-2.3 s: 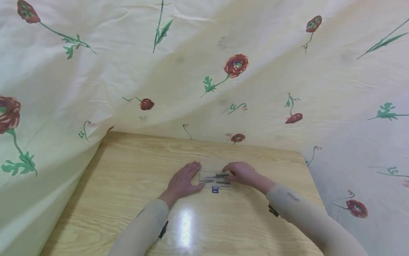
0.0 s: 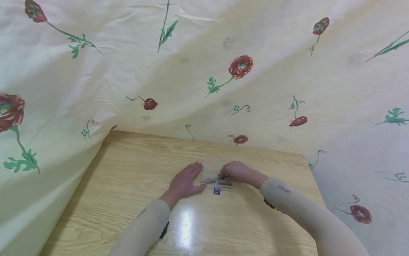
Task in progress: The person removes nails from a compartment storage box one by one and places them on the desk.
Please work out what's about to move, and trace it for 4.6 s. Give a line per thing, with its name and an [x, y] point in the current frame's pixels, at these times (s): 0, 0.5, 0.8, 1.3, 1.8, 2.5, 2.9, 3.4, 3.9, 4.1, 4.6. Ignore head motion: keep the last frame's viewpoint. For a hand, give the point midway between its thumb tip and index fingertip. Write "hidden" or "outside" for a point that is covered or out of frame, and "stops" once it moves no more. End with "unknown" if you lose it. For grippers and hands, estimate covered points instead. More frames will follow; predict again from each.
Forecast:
dark metal nail: [223, 177] [222, 177] [222, 176] [228, 168] [252, 175] [253, 189] stops
right hand: [231, 179] [230, 179] [230, 179] [237, 169] [260, 179] [263, 190] [262, 189] [263, 189] [251, 177] [239, 174] [226, 176]

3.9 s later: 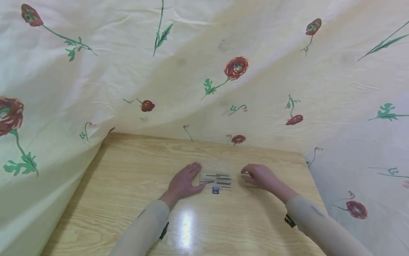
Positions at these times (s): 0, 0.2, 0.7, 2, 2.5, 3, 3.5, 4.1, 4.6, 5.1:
dark metal nail: [212, 175] [212, 175] [212, 175] [214, 175] [214, 176] [214, 175] [215, 175] [241, 171] [254, 189] [253, 195]
right hand: [249, 176] [237, 174] [224, 176] [221, 176] [222, 177] [220, 176] [221, 175] [249, 173] [262, 191] [261, 197]

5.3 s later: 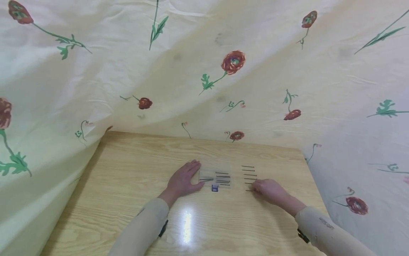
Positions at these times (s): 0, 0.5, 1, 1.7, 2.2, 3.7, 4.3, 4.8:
right hand: [259, 192] [261, 190] [260, 188] [232, 174] [230, 175] [228, 174] [228, 175] [231, 168]

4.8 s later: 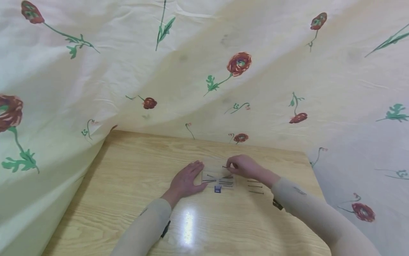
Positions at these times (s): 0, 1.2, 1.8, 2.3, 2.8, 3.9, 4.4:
dark metal nail: [228, 167] [257, 199] stops
right hand: [234, 169] [263, 201] [264, 200] [256, 191] [228, 176] [217, 174] [216, 174]

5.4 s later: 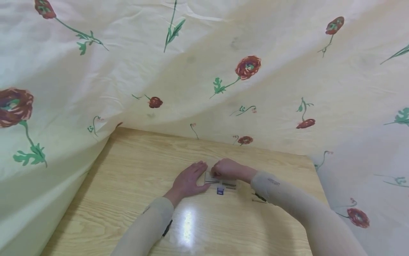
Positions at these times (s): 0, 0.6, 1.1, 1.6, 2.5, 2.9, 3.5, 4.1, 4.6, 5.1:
dark metal nail: [215, 177] [222, 170] [252, 183] [258, 201] [260, 209] stops
right hand: [222, 177] [227, 171] [256, 185] [265, 203] [265, 210] [260, 199] [241, 175] [237, 177] stops

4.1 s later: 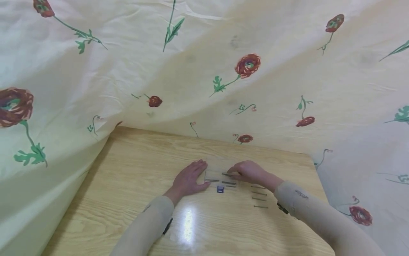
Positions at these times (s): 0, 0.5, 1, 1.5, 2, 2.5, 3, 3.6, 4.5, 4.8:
dark metal nail: [228, 174] [228, 174] [228, 175] [228, 176] [228, 177] [225, 171] [248, 178] [263, 206] [261, 215] [261, 213]
right hand: [237, 176] [236, 177] [235, 177] [235, 177] [236, 178] [233, 174] [257, 181] [272, 208] [269, 215] [267, 213]

